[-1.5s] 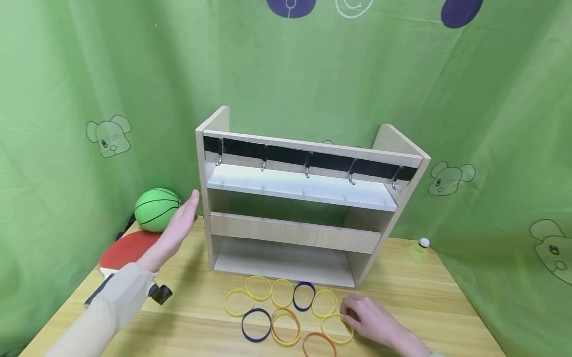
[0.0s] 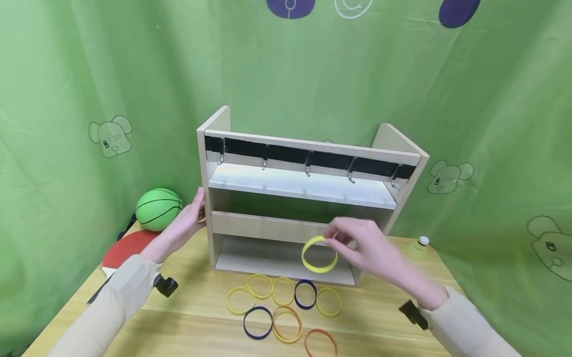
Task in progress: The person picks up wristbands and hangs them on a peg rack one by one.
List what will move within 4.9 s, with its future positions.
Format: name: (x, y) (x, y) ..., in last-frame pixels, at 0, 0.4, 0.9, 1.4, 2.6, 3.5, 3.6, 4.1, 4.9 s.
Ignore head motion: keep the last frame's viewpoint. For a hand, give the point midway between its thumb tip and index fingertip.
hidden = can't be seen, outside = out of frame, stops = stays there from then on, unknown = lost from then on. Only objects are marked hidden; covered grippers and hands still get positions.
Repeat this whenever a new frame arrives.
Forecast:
yellow wristband: (320, 255) (280, 211) (234, 183) (226, 177) (221, 178) stops
yellow wristband: (329, 301) (329, 301) (329, 301) (329, 301) (329, 301) (329, 302) (330, 303) (332, 296) (307, 231)
right hand: (338, 242) (300, 196) (253, 166) (243, 161) (334, 261) (350, 295) (351, 293) (351, 280) (328, 216)

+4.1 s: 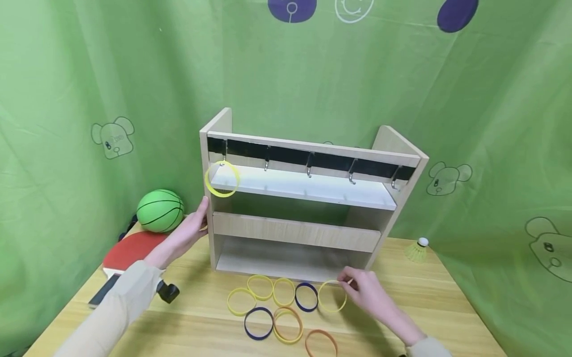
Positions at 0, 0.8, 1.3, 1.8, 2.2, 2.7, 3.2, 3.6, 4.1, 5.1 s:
yellow wristband: (333, 297) (308, 231) (283, 187) (267, 183) stops
blue wristband: (307, 297) (307, 297) (307, 297) (307, 297) (307, 297) (307, 297) (307, 297) (308, 298) (309, 297) (318, 242)
right hand: (352, 281) (329, 217) (305, 171) (288, 167) (289, 171) (309, 207) (329, 274) (329, 290) (332, 290) (336, 229)

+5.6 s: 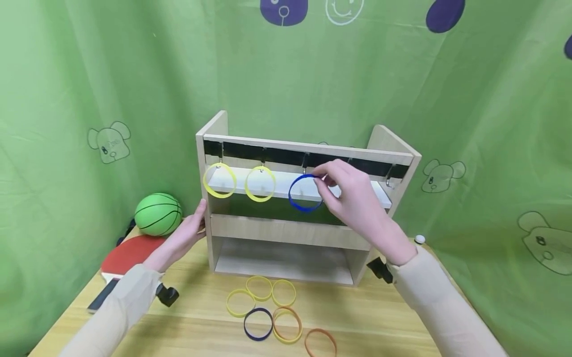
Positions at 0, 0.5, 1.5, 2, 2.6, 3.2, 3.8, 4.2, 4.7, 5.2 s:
orange wristband: (321, 344) (321, 344) (321, 344) (321, 346) (323, 341) (331, 274) (348, 196) (343, 195) stops
right hand: (328, 177) (323, 175) (334, 289) (334, 327) (336, 322) (349, 261) (374, 184) (366, 183) (368, 200) (317, 285)

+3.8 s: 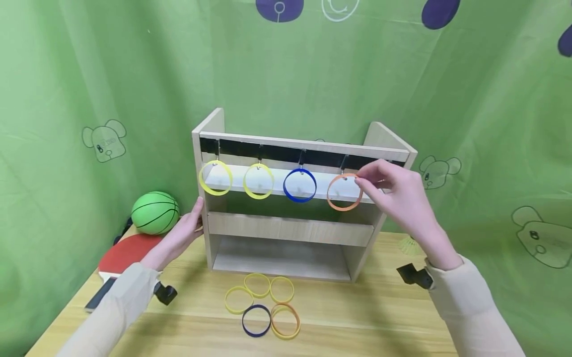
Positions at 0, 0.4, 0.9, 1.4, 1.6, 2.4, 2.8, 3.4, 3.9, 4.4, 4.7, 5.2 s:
orange wristband: (285, 319) (285, 319) (285, 319) (285, 319) (286, 320) (286, 319) (289, 315) (327, 269) (376, 211) (381, 195) stops
right hand: (371, 180) (362, 179) (364, 196) (314, 281) (306, 299) (302, 301) (305, 297) (344, 256) (397, 198) (405, 182) (409, 183) (358, 238)

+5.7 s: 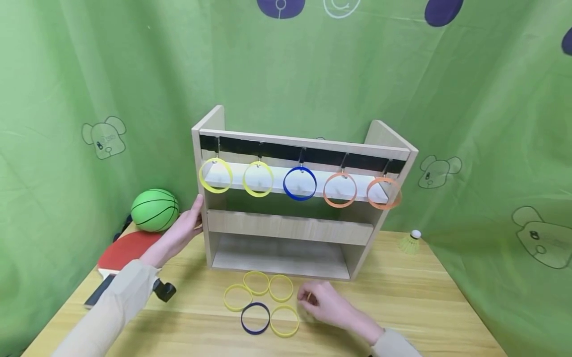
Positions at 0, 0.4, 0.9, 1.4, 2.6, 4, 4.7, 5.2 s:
yellow wristband: (284, 321) (285, 321) (286, 319) (281, 291) (214, 174) stops
right hand: (313, 300) (306, 308) (306, 303) (295, 274) (235, 157) (281, 242) (304, 281) (305, 274)

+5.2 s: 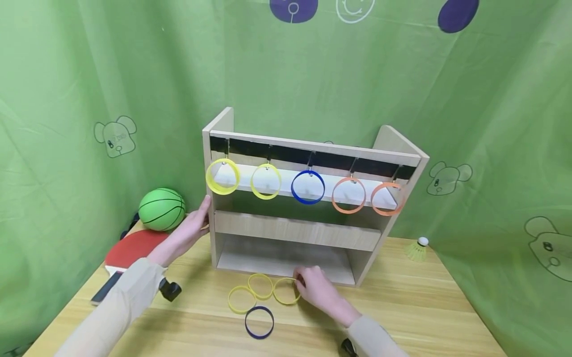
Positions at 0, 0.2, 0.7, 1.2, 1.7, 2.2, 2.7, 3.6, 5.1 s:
yellow wristband: (287, 291) (288, 287) (282, 249) (269, 186) stops
blue wristband: (260, 322) (260, 322) (260, 322) (260, 322) (260, 322) (260, 322) (260, 322) (270, 312) (307, 187)
right hand: (310, 279) (308, 272) (300, 237) (292, 173) (288, 168) (291, 229) (285, 300) (286, 295) (335, 174)

